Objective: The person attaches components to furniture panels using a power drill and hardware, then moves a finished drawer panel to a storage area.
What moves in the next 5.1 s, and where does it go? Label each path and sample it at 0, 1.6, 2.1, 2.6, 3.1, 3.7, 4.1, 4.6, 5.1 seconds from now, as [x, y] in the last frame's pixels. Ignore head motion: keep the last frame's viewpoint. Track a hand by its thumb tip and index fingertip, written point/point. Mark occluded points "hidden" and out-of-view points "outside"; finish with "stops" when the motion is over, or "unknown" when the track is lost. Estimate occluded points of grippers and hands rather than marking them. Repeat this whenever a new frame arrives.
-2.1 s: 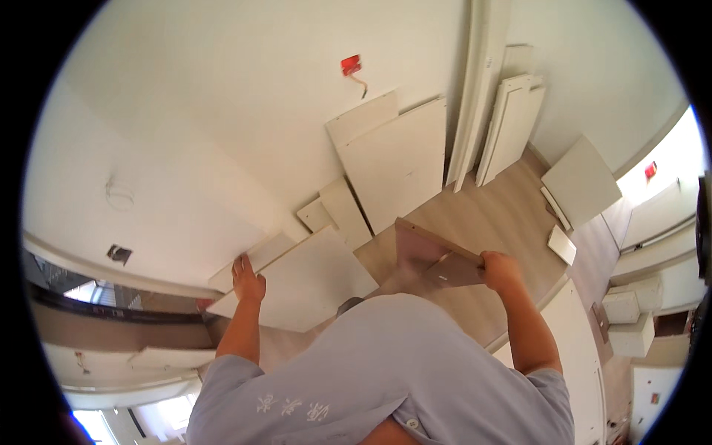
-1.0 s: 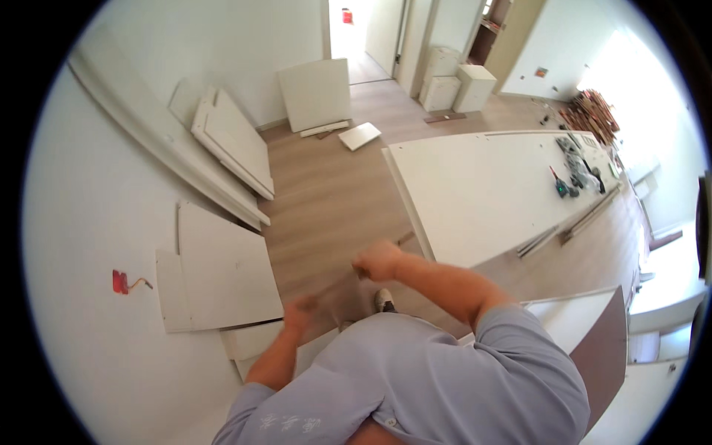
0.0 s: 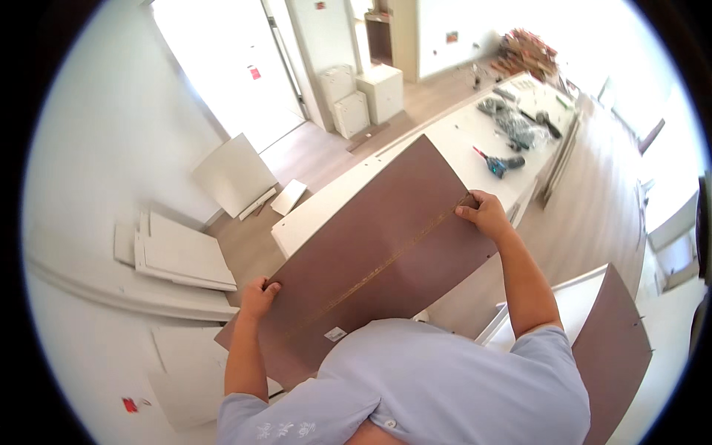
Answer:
brown grooved wooden panel: [362, 267] [379, 273] [382, 270] [382, 244] [389, 248] stops
handful of black connector screws: hidden hidden hidden hidden hidden hidden [535, 155] [519, 171] [460, 197]
left hand: [278, 285]/[271, 286] [310, 320]/[292, 313] [286, 338]/[277, 345] [330, 315]/[306, 320] [439, 244]/[408, 224] [439, 248]/[407, 226] [439, 247]/[407, 225] [454, 202]/[442, 204] [449, 188]/[461, 189]
right hand: [458, 210]/[461, 202] [489, 235]/[490, 229] [459, 273]/[454, 247] [467, 222]/[461, 215] [540, 155]/[540, 152] [527, 158]/[526, 154] [532, 152]/[533, 155] [517, 167]/[515, 165] [494, 166]/[487, 157]

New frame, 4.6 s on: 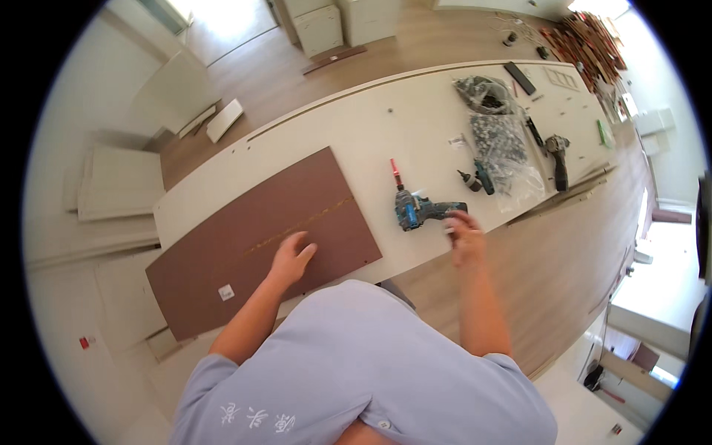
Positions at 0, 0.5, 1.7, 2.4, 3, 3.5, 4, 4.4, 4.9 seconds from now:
blue cordless drill with red bit: [418, 209] [414, 210] [389, 267] [412, 268] [395, 270] [389, 264] [389, 260] [411, 261] [324, 302]
handful of black connector screws: [451, 228] [317, 247] [326, 248] [306, 264] [294, 269] [297, 267] [302, 263] [300, 282] [275, 295]
left hand: [312, 247]/[305, 235] [307, 228]/[324, 236] [319, 233]/[328, 231] [306, 252]/[312, 249] [289, 255]/[294, 253] [292, 253]/[300, 249] [297, 252]/[303, 250] [294, 269]/[298, 271] [273, 280]/[281, 281]
right hand: [450, 223]/[453, 215] [407, 209]/[404, 192] [399, 291]/[387, 278] [424, 288]/[424, 282] [410, 283]/[404, 273] [401, 276]/[400, 269] [401, 279]/[403, 271] [420, 290]/[402, 268] [335, 330]/[320, 305]

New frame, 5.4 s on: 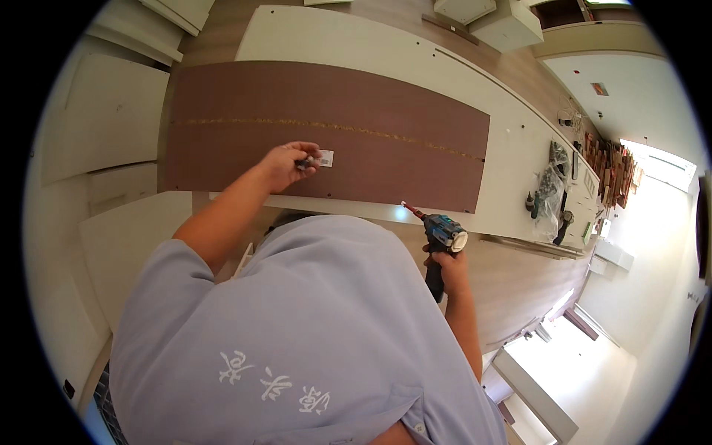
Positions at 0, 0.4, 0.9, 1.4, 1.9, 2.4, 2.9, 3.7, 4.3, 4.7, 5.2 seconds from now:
brown grooved wooden panel: [338, 130] [338, 130] [338, 130] [340, 126] [372, 120] [390, 111] stops
blue cordless drill with red bit: [444, 236] [382, 209] [371, 208] [362, 209] [407, 199] [452, 203] [404, 190] [394, 165] [292, 140] [271, 144] [297, 144]
handful of black connector screws: [305, 162] [268, 157] [261, 165] [266, 165] [271, 164] [276, 163] [311, 181] [270, 175] [243, 162] [243, 159] [238, 164]
left hand: [306, 151]/[315, 149] [270, 142]/[273, 140] [257, 147]/[264, 149] [169, 168]/[166, 169] [211, 150]/[204, 150] [280, 146]/[284, 144] [318, 167]/[324, 173] [266, 154]/[275, 160] [252, 164]/[247, 152] stops
right hand: [435, 254]/[431, 239] [386, 229]/[383, 218] [377, 223]/[369, 202] [372, 223]/[369, 206] [413, 222]/[413, 212] [448, 231]/[443, 218] [403, 224]/[388, 198] [386, 198]/[371, 175] [283, 165]/[289, 159] [266, 164]/[271, 155] [300, 168]/[300, 158]

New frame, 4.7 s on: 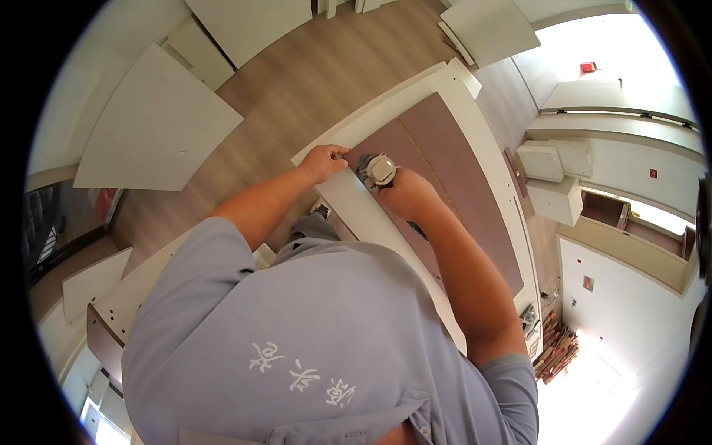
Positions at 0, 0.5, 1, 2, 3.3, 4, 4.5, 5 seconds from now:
brown grooved wooden panel: [445, 195] [445, 195] [445, 195] [445, 195] [445, 195] [445, 195] [433, 208] [422, 201]
blue cordless drill with red bit: [377, 171] [407, 193] [457, 330] [469, 337] [477, 342] stops
handful of black connector screws: [337, 156] [329, 155] [315, 146] [361, 254] hidden hidden hidden hidden
left hand: [345, 164]/[345, 151] [340, 163]/[339, 150] [326, 152]/[322, 143] [371, 246]/[370, 240] [419, 267]/[433, 248] [413, 266]/[429, 247] [415, 261]/[417, 257] [397, 249]/[398, 248]
right hand: [386, 193]/[388, 187] [411, 220]/[410, 210] [437, 334]/[447, 325] [461, 344]/[474, 337] [481, 366]/[478, 357] [481, 332]/[487, 330] [463, 316]/[474, 311] [443, 323]/[455, 316]

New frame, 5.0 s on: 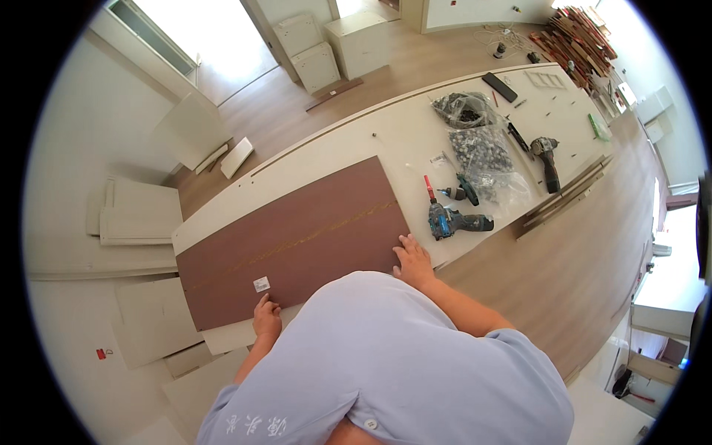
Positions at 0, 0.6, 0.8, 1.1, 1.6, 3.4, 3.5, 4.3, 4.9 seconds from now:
brown grooved wooden panel: [291, 245] [288, 248] [288, 248] [289, 251] [289, 250] [286, 246] [286, 246] [279, 240] [286, 179]
left hand: [278, 310]/[278, 309] [271, 312]/[270, 311] [274, 311]/[273, 310] [276, 311]/[275, 311] [279, 310]/[273, 312] [276, 311]/[274, 311] [275, 311]/[274, 311] [261, 302]/[258, 306] [268, 291]/[264, 297]
right hand: [396, 269]/[395, 249] [402, 270]/[397, 257] [405, 264]/[404, 242] [412, 259]/[409, 236] [416, 265]/[417, 246] [415, 263]/[413, 259] [416, 262]/[414, 258] [420, 224]/[407, 220] [513, 36]/[487, 31]

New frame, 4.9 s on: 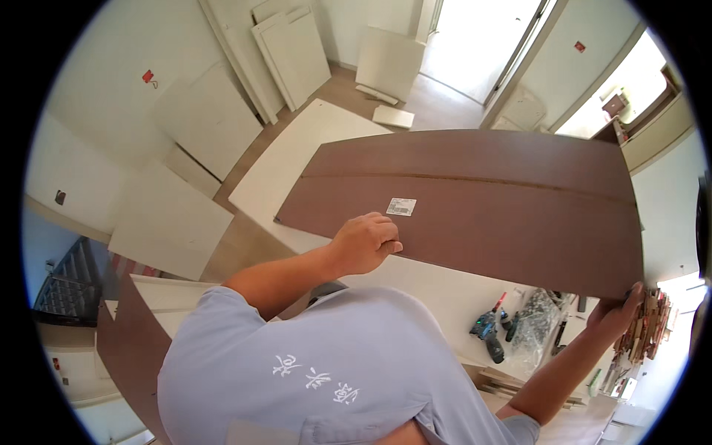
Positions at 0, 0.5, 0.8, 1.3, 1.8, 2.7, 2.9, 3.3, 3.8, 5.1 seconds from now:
brown grooved wooden panel: [456, 195] [484, 109] [453, 79] [403, 4] outside [498, 93] [514, 140] [528, 198] [528, 243] [377, 172]
left hand: [398, 244]/[391, 243] [388, 213]/[382, 210] [347, 142]/[349, 128] [348, 87]/[347, 79] [330, 108]/[337, 100] [348, 117]/[351, 113] [359, 130]/[361, 127] [373, 146]/[364, 139] [397, 168]/[403, 164] [239, 112]/[247, 106]
right hand: [638, 292]/[632, 277] [677, 148]/[680, 135] unknown

